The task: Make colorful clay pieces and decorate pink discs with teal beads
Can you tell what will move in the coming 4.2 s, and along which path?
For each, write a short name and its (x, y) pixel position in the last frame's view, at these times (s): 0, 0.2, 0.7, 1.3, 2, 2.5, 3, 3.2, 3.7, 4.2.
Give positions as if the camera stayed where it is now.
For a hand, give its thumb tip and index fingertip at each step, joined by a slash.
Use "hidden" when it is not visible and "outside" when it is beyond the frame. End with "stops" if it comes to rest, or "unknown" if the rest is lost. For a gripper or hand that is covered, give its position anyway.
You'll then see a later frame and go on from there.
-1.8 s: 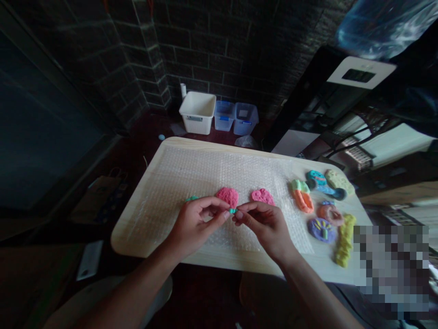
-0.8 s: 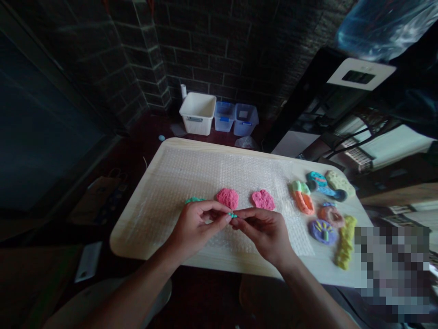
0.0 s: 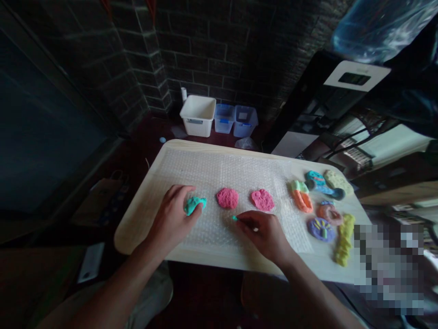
teal clay lump: (194, 204) (199, 205) (206, 216) (220, 231) (216, 235) (217, 229) (215, 226) (215, 227) (202, 217) (202, 207)
left hand: (199, 202)/(197, 191) (203, 211)/(204, 197) (216, 217)/(218, 211) (228, 239)/(229, 214) (220, 244)/(231, 221) (227, 234)/(228, 223) (227, 227)/(223, 233) (227, 231)/(223, 237) (213, 217)/(211, 222) (206, 204)/(210, 206)
right hand: (237, 224)/(234, 222) (236, 222)/(229, 221) (239, 224)/(233, 218) (232, 239)/(225, 228) (226, 243)/(219, 238) (225, 228)/(225, 229) (229, 237)/(223, 232) (228, 236)/(224, 234) (253, 203)/(250, 203) (247, 208)/(241, 208)

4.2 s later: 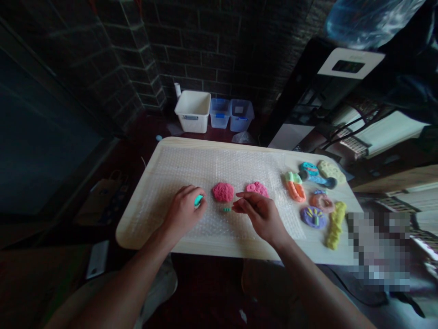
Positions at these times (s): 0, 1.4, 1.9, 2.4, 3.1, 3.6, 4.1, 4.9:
tiny teal clay bead: hidden hidden hidden hidden hidden (239, 207) (238, 204) (244, 196)
left hand: (203, 199)/(206, 200) (222, 211)/(227, 217) (220, 205)/(223, 212) (221, 205)/(224, 211) (222, 206)/(225, 212) (221, 205)/(224, 213) (221, 205)/(223, 212) (225, 215)/(229, 209)
right hand: (240, 200)/(236, 200) (241, 193)/(238, 197) (245, 193)/(240, 200) (244, 194)/(239, 201) (239, 205)/(245, 206) (237, 206)/(241, 207) (237, 207)/(232, 204) (245, 197)/(243, 194)

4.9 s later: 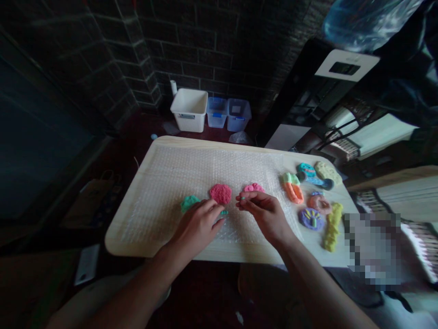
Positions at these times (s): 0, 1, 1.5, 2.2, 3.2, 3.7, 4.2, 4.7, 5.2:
tiny teal clay bead: (242, 198) hidden hidden (242, 212) hidden hidden (242, 210) hidden hidden
left hand: (222, 218)/(227, 211) (223, 211)/(229, 206) stops
right hand: (243, 200)/(241, 196) (240, 203)/(243, 209) (238, 208)/(238, 210) (238, 212)/(231, 212) (241, 206)/(235, 206) (240, 208)/(236, 206) (235, 215)/(239, 211) (242, 206)/(234, 203) (238, 208)/(234, 206)

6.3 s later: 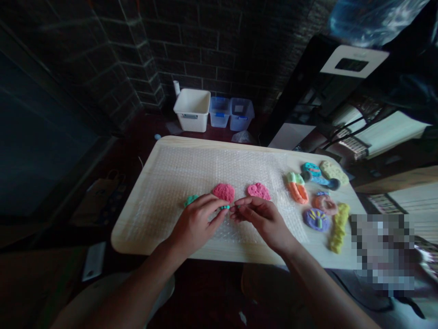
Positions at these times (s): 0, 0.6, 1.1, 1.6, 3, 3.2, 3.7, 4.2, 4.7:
tiny teal clay bead: hidden hidden (242, 209) hidden hidden hidden hidden (231, 209) (230, 211)
right hand: (241, 208)/(236, 207) (239, 210)/(236, 208) (237, 213)/(240, 210) (236, 213)/(243, 212) (238, 205)/(237, 211) (237, 204)/(236, 215) (237, 205)/(235, 207) (231, 214)/(232, 210) (230, 216)/(231, 211)

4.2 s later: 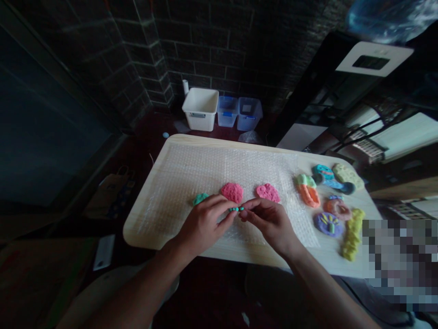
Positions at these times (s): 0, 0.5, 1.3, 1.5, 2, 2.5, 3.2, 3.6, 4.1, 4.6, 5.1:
left hand: (234, 211)/(240, 209) (235, 212)/(241, 210) (235, 213)/(241, 211) (235, 213)/(242, 209) (237, 212)/(241, 208) (237, 212)/(241, 210) (235, 208)/(237, 206) (235, 209)/(237, 206) (236, 211)/(238, 203) (238, 211)/(240, 209) (219, 198)/(220, 194)

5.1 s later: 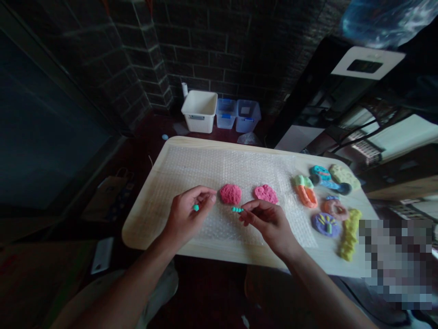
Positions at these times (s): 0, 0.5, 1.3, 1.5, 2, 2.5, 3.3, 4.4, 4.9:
teal clay lump: (197, 205) (197, 205) (197, 205) (197, 205) (197, 205) (197, 205) (197, 205) (205, 205) (220, 221)
left hand: (217, 199)/(219, 195) (232, 215)/(235, 211) (231, 216)/(235, 211) (231, 217)/(235, 213) (230, 215)/(234, 210) (230, 217)/(235, 212) (230, 216)/(235, 212) (207, 206)/(212, 198) (223, 218)/(228, 206)
right hand: (243, 213)/(243, 211) (238, 216)/(238, 213) (239, 215)/(238, 215) (236, 216)/(237, 218) (237, 217)/(238, 216) (237, 220)/(237, 221) (237, 222)/(235, 218) (236, 216)/(231, 215) (234, 220)/(227, 211)

